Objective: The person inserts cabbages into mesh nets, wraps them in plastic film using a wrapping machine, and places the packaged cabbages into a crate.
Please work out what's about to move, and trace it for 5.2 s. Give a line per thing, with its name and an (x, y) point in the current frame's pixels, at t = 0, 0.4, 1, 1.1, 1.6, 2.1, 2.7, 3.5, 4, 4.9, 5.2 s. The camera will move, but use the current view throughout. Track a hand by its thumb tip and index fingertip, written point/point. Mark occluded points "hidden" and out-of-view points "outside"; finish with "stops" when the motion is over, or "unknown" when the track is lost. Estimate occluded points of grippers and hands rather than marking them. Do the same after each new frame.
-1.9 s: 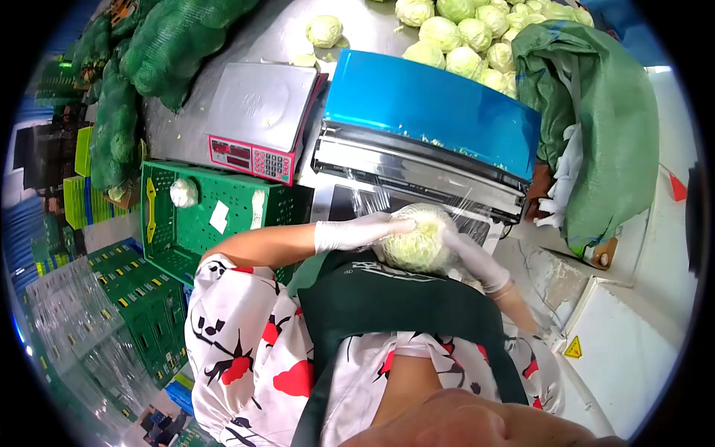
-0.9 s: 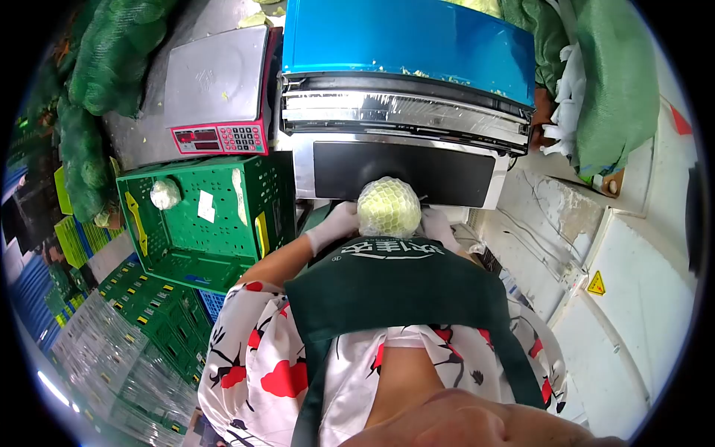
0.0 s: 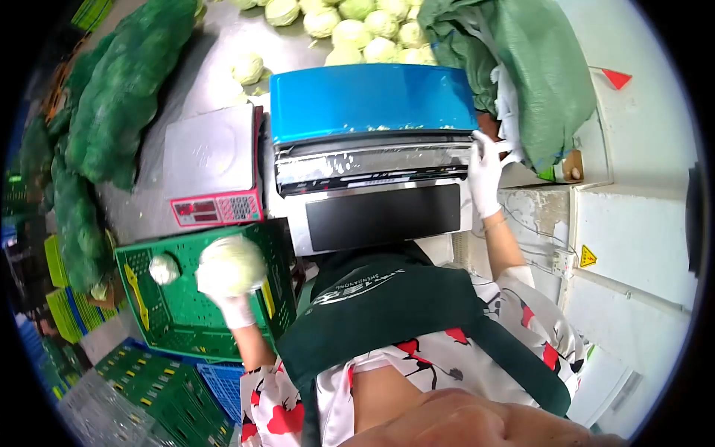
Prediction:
film-wrapped netted cabbage: (232, 266) (194, 255) stops
small pale cabbage: (247, 68) (247, 68) (244, 65) (240, 66) (194, 148) stops
large pale green cabbage: hidden hidden outside outside outside outside outside outside outside (370, 99) (370, 99)
white foam mesh sleeve: hidden hidden (483, 59) (501, 42) (413, 71) (298, 122) (296, 186) (477, 134) (464, 118) (444, 174) (471, 201)
left hand: (206, 268)/(223, 244) (171, 259)/(167, 264) (261, 63)/(228, 59) (254, 56)/(232, 58) (211, 155)/(171, 145) (282, 196)/(250, 144) (273, 229)/(277, 225) outside outside (403, 141)/(397, 115) (411, 160)/(403, 141)
right hand: (474, 146)/(478, 134) (495, 77)/(503, 70) (479, 60)/(485, 55) (493, 45)/(495, 39) (519, 78)/(515, 69) (282, 146)/(290, 129) (337, 90)/(330, 87) (407, 121)/(404, 115) (410, 108)/(399, 97) (407, 110)/(409, 78) (417, 133)/(415, 98)

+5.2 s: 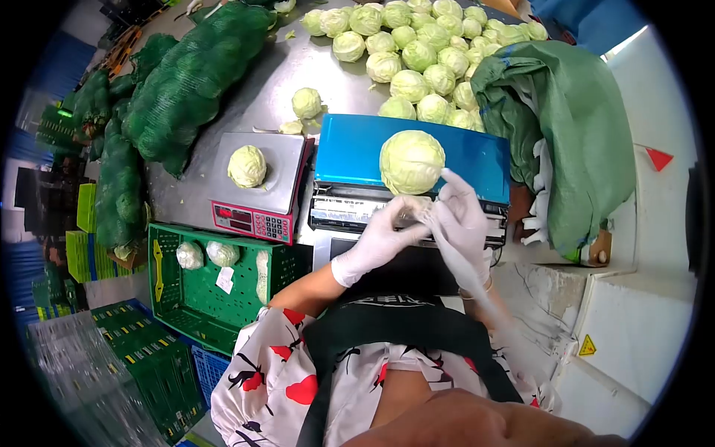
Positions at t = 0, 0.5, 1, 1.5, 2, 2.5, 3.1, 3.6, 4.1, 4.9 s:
large pale green cabbage: (411, 162) (411, 162) (411, 162) (408, 171) (428, 159) (422, 164) (422, 164) (422, 164) (421, 165) (431, 180)
white foam mesh sleeve: (469, 279) (391, 280) (415, 207) (409, 160) (429, 150) (422, 156) (422, 156) (424, 158) (422, 160) (436, 174)
left hand: (426, 230)/(424, 212) (402, 269)/(415, 270) (371, 189)/(371, 175) (384, 129)/(410, 134) (394, 135)/(419, 132) (341, 176)/(320, 149) (374, 176)/(362, 142) (408, 181)/(416, 160) (403, 178)/(399, 137) (432, 205)/(402, 134)
right hand: (436, 208)/(441, 175) (461, 242)/(438, 246) (456, 190)/(464, 197) (443, 123)/(432, 136) (440, 161)/(453, 139) (471, 194)/(494, 181) (469, 182)/(485, 162) (434, 155)/(433, 144) (433, 160)/(430, 142) (445, 202)/(449, 180)

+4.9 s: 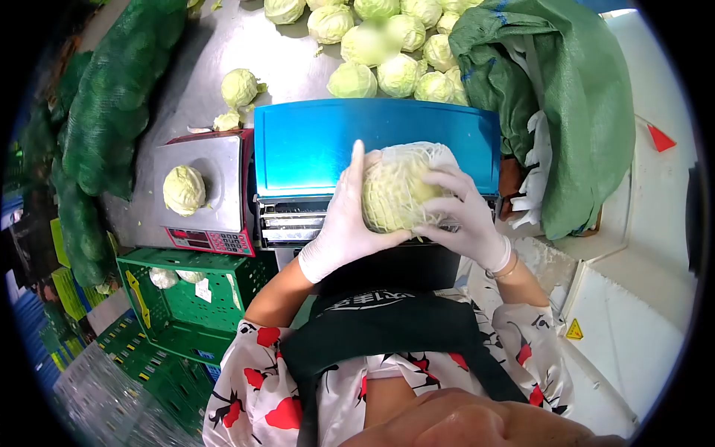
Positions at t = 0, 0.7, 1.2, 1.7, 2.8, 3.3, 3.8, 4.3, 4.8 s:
large pale green cabbage: (402, 191) (406, 156) (344, 173) (280, 160) (252, 160) (260, 150) (275, 147) (291, 144) (278, 159)
white foam mesh sleeve: (408, 184) (413, 144) (344, 173) (284, 161) (259, 168) (269, 162) (283, 159) (299, 151) (288, 163)
knife: (201, 130) (201, 130) (201, 130) (201, 130) (208, 123) (165, 72) (271, 144) (276, 79) outside
left hand: (404, 233)/(356, 143) (428, 170)/(429, 132) (334, 190)/(302, 151) (289, 186)/(237, 136) (275, 183)/(226, 138) (277, 163)/(227, 127) (293, 146)/(246, 117) (309, 148)/(256, 115) (303, 168)/(237, 127)
right hand: (421, 228)/(426, 206) (377, 189)/(391, 144) (370, 199)/(371, 159) (310, 200)/(324, 150) (220, 121)/(222, 118) (164, 85)/(180, 81) (301, 156)/(289, 109) (310, 102)/(299, 68) outside

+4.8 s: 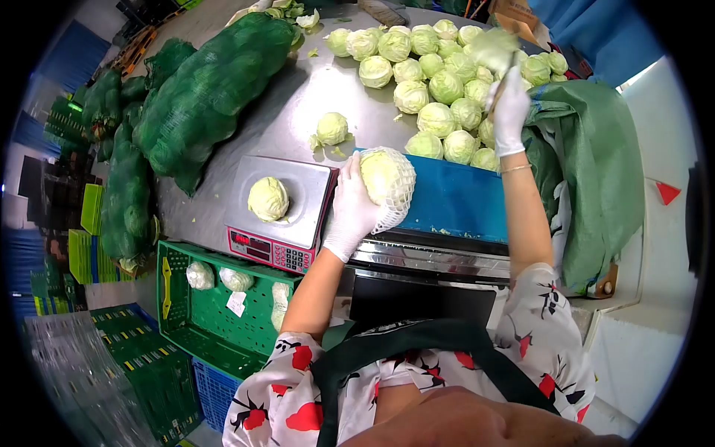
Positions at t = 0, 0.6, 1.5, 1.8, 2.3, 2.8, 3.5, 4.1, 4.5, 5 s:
large pale green cabbage: (383, 184) (374, 173) (459, 213) (458, 219) (458, 219) (449, 187) (419, 323) (422, 335) (458, 333) (322, 341)
white foam mesh sleeve: (388, 190) (375, 170) (459, 208) (458, 213) (458, 213) (450, 188) (419, 323) (422, 335) (458, 333) (322, 341)
knife: (502, 80) (383, 92) (381, 136) stops
cabbage leaf piece: (492, 48) (284, 99) stops
clear plastic film sheet: hidden hidden hidden hidden (435, 286) (449, 204) (416, 312) (422, 335) (450, 336) (324, 340)
left hand: (398, 197)/(354, 153) (388, 204)/(343, 151) (466, 209)/(447, 181) (395, 230)/(377, 198) (370, 291)/(377, 283) (446, 216)/(433, 165) (402, 317)/(407, 319) (398, 342)/(392, 346) (425, 309)/(425, 307) (294, 324)/(329, 311)
right hand: (516, 68)/(498, 83) (378, 106)/(388, 107) (484, 190)/(474, 183) (511, 236)/(523, 225) (502, 307)/(498, 302) (463, 214)/(464, 169) (446, 321)/(431, 322) (445, 345)/(448, 344) (443, 334)/(442, 330) (401, 261)/(399, 245)

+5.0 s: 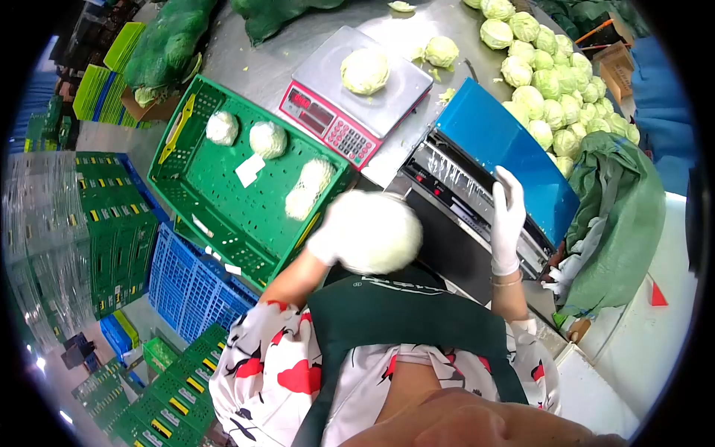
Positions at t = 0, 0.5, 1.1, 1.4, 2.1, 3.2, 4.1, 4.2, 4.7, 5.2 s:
small pale cabbage: (364, 72) (364, 72) (362, 66) (428, 78) (511, 156) (510, 156) (510, 156) (510, 156) (515, 147) (524, 173)
large pale green cabbage: (375, 232) (257, 230) stops
small pale green cabbage: (441, 51) (441, 51) (440, 42) (520, 107) (531, 188) (531, 188) (531, 188) (531, 188) (549, 184) (542, 210)
white foam mesh sleeve: (375, 232) (257, 230) stops
white foam mesh sleeve: hidden hidden hidden hidden hidden (547, 282) (497, 216) (506, 197) (534, 165) (539, 187)
clear plastic film sheet: (375, 232) (258, 234) stops
left hand: (363, 197)/(397, 202) (241, 183)/(226, 175) (382, 79)/(352, 46) (448, 97)/(421, 55) (512, 183)/(522, 128) (536, 214)/(539, 213) (473, 190)/(474, 186) (489, 149)/(480, 136) (523, 119)/(528, 126) (531, 169)/(535, 121)
right hand: (499, 185)/(500, 170) (462, 55)/(471, 47) (431, 50)/(444, 29) (511, 114)/(534, 93) (592, 215)/(597, 206) (562, 216)/(550, 202) (534, 235)/(537, 239) (549, 214)/(552, 219) (575, 172)/(562, 162) (572, 193)/(575, 184)

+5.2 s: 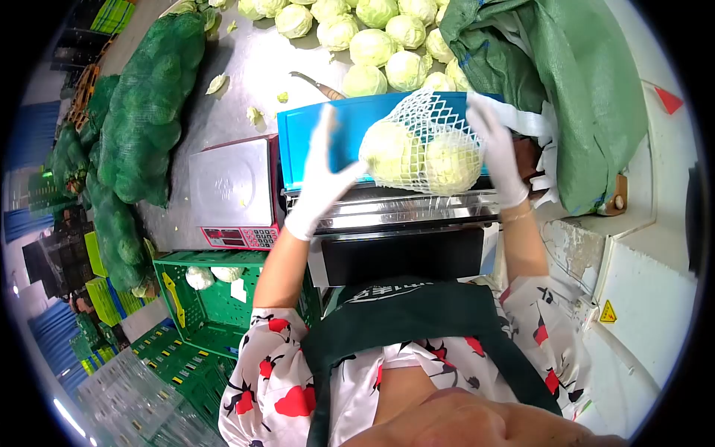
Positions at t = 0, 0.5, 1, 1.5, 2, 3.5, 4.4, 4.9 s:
small pale cabbage: (390, 152) (364, 155) (367, 154) (367, 154) (367, 200) (379, 308) (251, 301) (239, 301)
small pale green cabbage: (451, 162) (424, 152) (426, 157) (426, 157) (431, 198) (431, 296) (245, 277) (235, 281)
white foam mesh sleeve: (422, 145) (394, 141) (395, 145) (395, 145) (397, 199) (403, 303) (248, 289) (237, 291)
clear plastic film sheet: hidden hidden (389, 214) (387, 157) (397, 202) (406, 301) (247, 290) (237, 291)
left hand: (368, 165)/(333, 108) (381, 182)/(333, 140) (323, 217)/(298, 193) (349, 193)/(317, 117) (354, 210)/(363, 196) (363, 290)/(353, 294) (235, 304)/(240, 291) (198, 250)/(189, 244)
right hand: (466, 116)/(466, 96) (444, 119)/(434, 117) (465, 197)/(475, 185) (446, 187)/(458, 120) (446, 194)/(429, 188) (439, 265)/(408, 270) (308, 290)/(305, 277) (480, 114)/(472, 93)

